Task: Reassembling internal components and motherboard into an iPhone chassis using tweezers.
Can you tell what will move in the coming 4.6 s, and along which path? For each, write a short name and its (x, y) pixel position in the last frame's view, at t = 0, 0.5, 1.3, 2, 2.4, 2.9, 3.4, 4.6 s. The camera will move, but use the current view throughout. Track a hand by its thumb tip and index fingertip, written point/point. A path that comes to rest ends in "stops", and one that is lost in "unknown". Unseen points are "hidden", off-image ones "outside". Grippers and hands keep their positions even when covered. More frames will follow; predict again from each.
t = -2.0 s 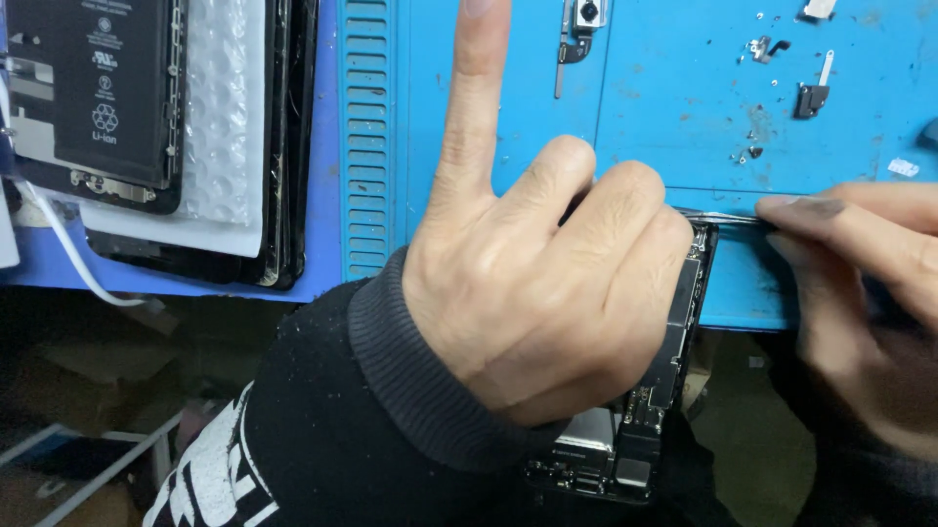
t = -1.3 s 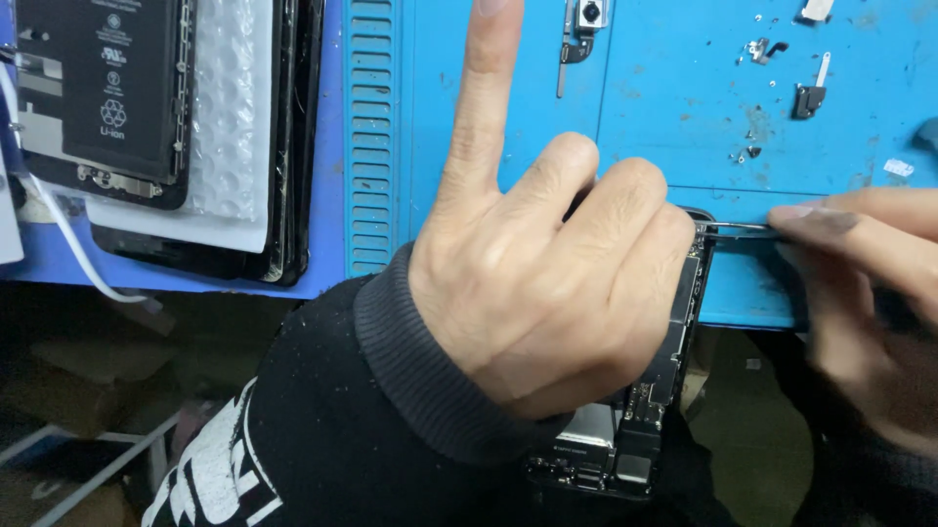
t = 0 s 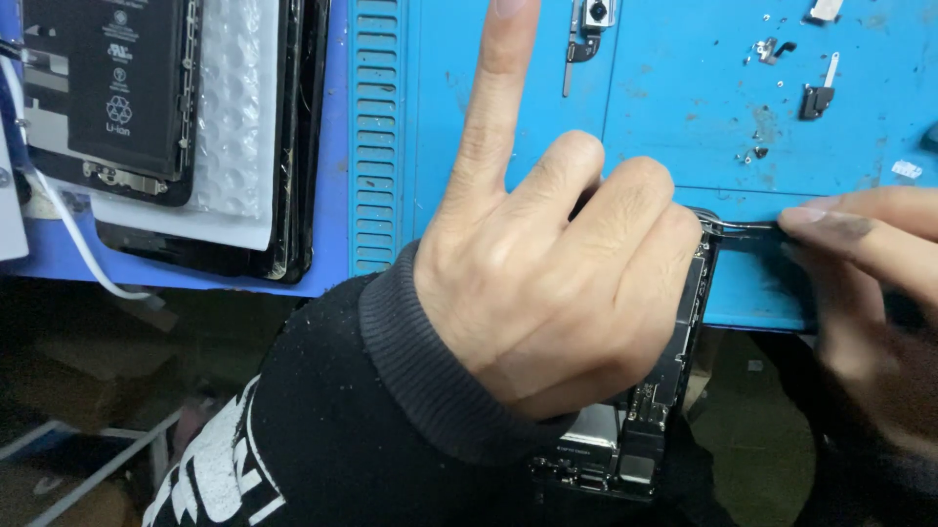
right hand: (802, 244)/(821, 241) (801, 245)/(806, 225) (802, 246)/(799, 234) (814, 252)/(817, 214) (813, 244)/(816, 232) (802, 242)/(829, 233) (804, 238)/(825, 227) (813, 241)/(833, 230)

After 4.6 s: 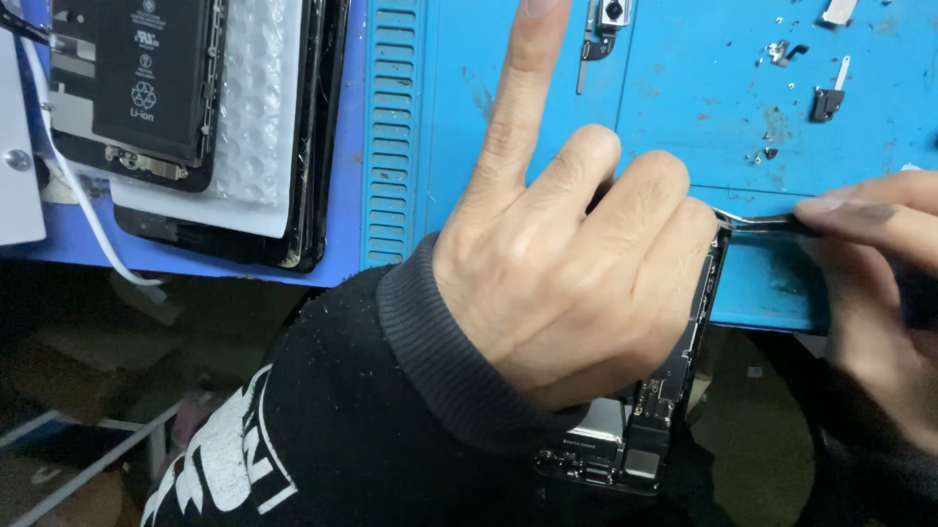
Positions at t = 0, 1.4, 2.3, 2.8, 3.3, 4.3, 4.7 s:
open black iPhone chassis: (640, 351) (646, 330) (652, 330) (650, 336) (641, 351) (620, 364) (627, 375)
curved metal tweezers: (794, 224) (828, 238) (803, 270) (803, 267) (803, 265) (795, 256) (793, 262)
left hand: (619, 236)/(600, 269) (641, 261)/(655, 224) (630, 270)/(656, 245) (628, 277)/(655, 244) (626, 279)/(653, 245) (583, 382)/(588, 343) (535, 400)/(553, 402)
right hand: (815, 246)/(835, 235) (852, 258)/(847, 239) (779, 302)/(832, 253) (774, 311)/(827, 252) (822, 288)/(818, 262) (816, 283)/(819, 250) (810, 286)/(818, 256)

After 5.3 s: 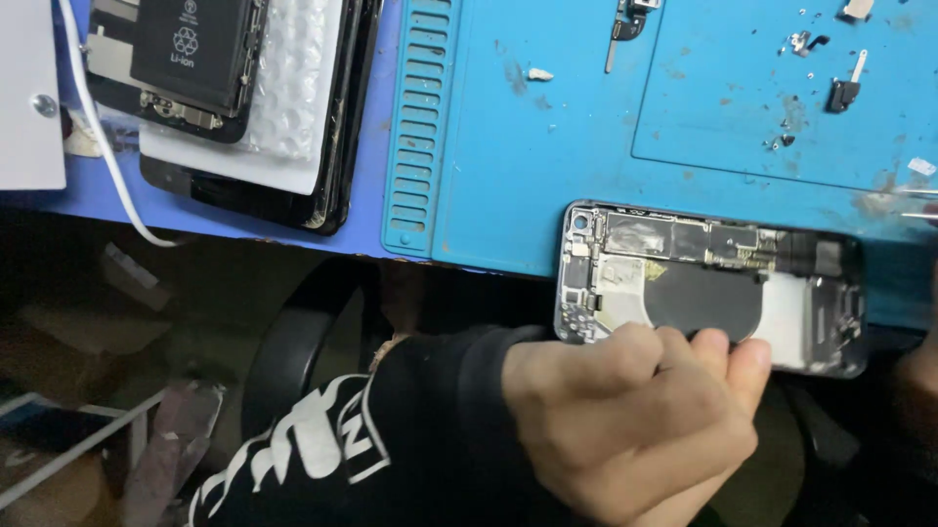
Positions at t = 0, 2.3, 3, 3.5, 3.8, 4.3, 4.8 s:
open black iPhone chassis: (711, 288) (744, 211) (721, 174) (695, 188) (671, 186) stops
curved metal tweezers: (926, 205) hidden hidden hidden (912, 328) (731, 373) (713, 336)
left hand: (665, 357)/(702, 359) (611, 292)/(565, 129) (608, 260)/(532, 125) (549, 254)/(548, 129) (558, 297)/(535, 149) (563, 293)/(539, 161) (565, 296)/(548, 160)

